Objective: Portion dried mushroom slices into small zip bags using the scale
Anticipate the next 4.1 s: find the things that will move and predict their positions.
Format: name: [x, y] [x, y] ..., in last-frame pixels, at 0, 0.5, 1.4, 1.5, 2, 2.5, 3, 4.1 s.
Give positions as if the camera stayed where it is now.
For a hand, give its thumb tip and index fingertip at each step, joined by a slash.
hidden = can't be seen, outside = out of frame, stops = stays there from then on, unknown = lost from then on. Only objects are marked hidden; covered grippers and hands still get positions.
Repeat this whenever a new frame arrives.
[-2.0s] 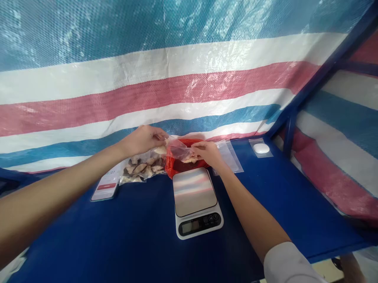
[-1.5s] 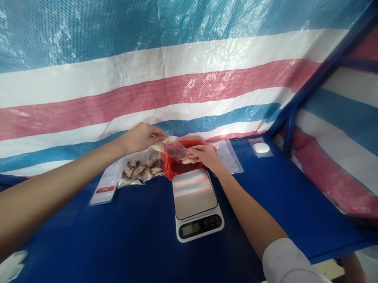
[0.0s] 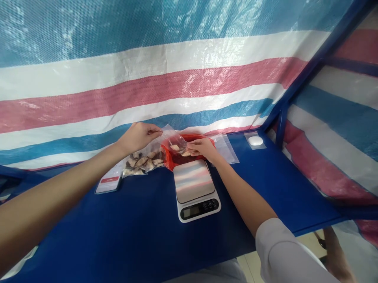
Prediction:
clear zip bag: [173, 140] [171, 139] [171, 142] [171, 142] [173, 139] [172, 140] [177, 146] [182, 149]
left hand: [164, 133]/[162, 136] [161, 130]/[160, 133] [161, 130]/[160, 133] [161, 129]/[160, 134] [164, 129]/[163, 134] [162, 130]/[160, 133] [158, 142]/[158, 145] [172, 158]/[174, 159]
right hand: [185, 145]/[186, 147] [184, 145]/[184, 146] [183, 147]/[185, 146] [183, 147]/[185, 146] [184, 143]/[184, 146] [185, 140]/[185, 143] [191, 145]/[191, 143] [193, 161]/[193, 156]

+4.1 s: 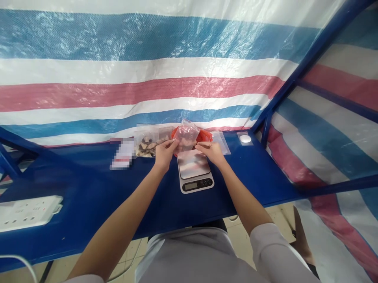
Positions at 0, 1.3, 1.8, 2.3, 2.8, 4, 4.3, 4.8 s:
clear zip bag: [187, 136] [215, 149] [224, 142] [219, 142] stops
left hand: [180, 141]/[180, 143] [216, 149]/[214, 152] [223, 151]/[223, 151] [223, 157]/[221, 152] [220, 154]/[220, 150] [225, 160]/[220, 151] [226, 157]/[221, 152] [188, 158]/[187, 153]
right hand: [195, 146]/[195, 144] [219, 136]/[219, 137] [227, 130]/[228, 130] [220, 131]/[219, 132] [218, 129]/[216, 130] [215, 142]/[211, 139] [218, 140]/[215, 136] [214, 158]/[210, 153]

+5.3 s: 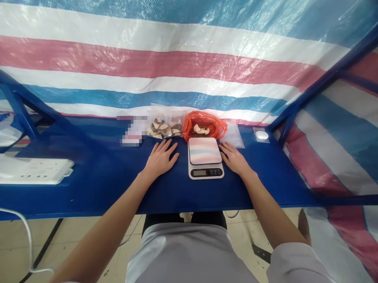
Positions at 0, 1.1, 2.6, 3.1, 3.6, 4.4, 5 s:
clear zip bag: [159, 123] [159, 123] [159, 123] [159, 123] [158, 123] [158, 119] [194, 136]
left hand: [177, 153]/[176, 144] [178, 153]/[177, 142] [166, 132]/[170, 124] [165, 129]/[169, 127] [164, 128]/[168, 127] [158, 120]/[162, 118] [189, 137]/[187, 133]
right hand: [220, 153]/[217, 145] [221, 152]/[218, 145] [223, 145]/[219, 141] [223, 145]/[220, 141] [223, 145]/[219, 140] [223, 141]/[218, 137] [203, 133]/[200, 125]

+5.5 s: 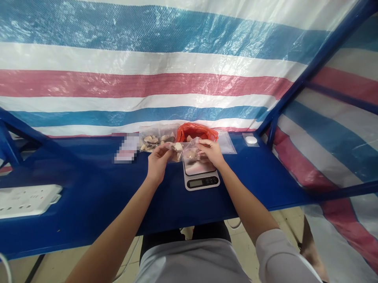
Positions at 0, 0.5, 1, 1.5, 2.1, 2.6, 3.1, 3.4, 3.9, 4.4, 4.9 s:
clear zip bag: [187, 153] [190, 149] [192, 150] [192, 150] [190, 153] [190, 154] [191, 156] [190, 155] [187, 154] [187, 151] [188, 144]
left hand: [175, 149]/[170, 145] [186, 148]/[188, 146] [191, 146]/[191, 150] [192, 146]/[191, 149] [193, 149]/[190, 153] [191, 152]/[188, 154] [191, 150]/[191, 152] [190, 150]/[189, 153] [180, 151]/[179, 152] [186, 153]/[184, 140] [180, 155]/[179, 150]
right hand: [196, 145]/[195, 143] [192, 143]/[191, 141] [192, 147]/[191, 144] [192, 151]/[191, 148] [192, 152]/[190, 151] [193, 150]/[193, 151] [193, 151]/[191, 151] [193, 152]/[191, 152] [198, 151]/[197, 152] [196, 146]/[194, 149] [195, 136]/[194, 138]

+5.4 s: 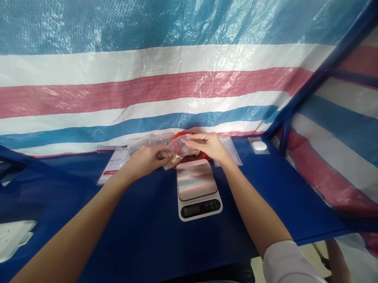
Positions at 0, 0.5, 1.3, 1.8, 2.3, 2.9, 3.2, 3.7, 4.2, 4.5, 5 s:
clear zip bag: [178, 149] [182, 141] [187, 140] [189, 139] [187, 138] [186, 135] [181, 136] [186, 131] [186, 130] [185, 133] [184, 133]
left hand: [170, 159]/[172, 154] [176, 145]/[170, 138] [180, 135]/[176, 130] [185, 132]/[181, 128] [183, 127]/[181, 127] [182, 130]/[178, 127] [175, 128]/[171, 131] [181, 124]/[178, 127] [181, 123]/[178, 127] [179, 124]/[176, 128] [179, 124]/[175, 128]
right hand: [187, 144]/[184, 140] [197, 135]/[196, 136] [200, 137]/[197, 140] [199, 140]/[196, 142] [198, 141]/[196, 143] [198, 142]/[196, 146] [194, 143]/[193, 146] [199, 139]/[197, 143] [200, 137]/[197, 140] [196, 140]/[195, 142] [195, 139]/[195, 144]

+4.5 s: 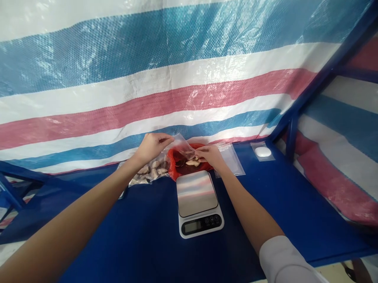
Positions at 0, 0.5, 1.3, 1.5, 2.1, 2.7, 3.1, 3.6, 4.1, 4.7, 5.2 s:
clear zip bag: [182, 146] [181, 147] [176, 145] [175, 148] [181, 144] [188, 168] [192, 181] [196, 181] [217, 176] [232, 161] [229, 159]
left hand: [175, 139]/[173, 142] [175, 140]/[173, 142] [167, 139]/[164, 142] [165, 138]/[163, 140] [173, 143]/[172, 142] [178, 164]/[180, 167] [182, 176]/[181, 167] [197, 176]/[196, 177] [211, 173]/[211, 172] [242, 184]/[242, 180] [239, 184]/[236, 176]
right hand: [195, 151]/[194, 154] [194, 152]/[194, 156] [191, 151]/[191, 153] [191, 150]/[191, 153] [197, 148]/[197, 149] [204, 167]/[203, 162] [208, 172]/[207, 168] [210, 171]/[209, 165] [226, 164]/[224, 160] [237, 144]/[239, 144] [227, 144]/[228, 145]

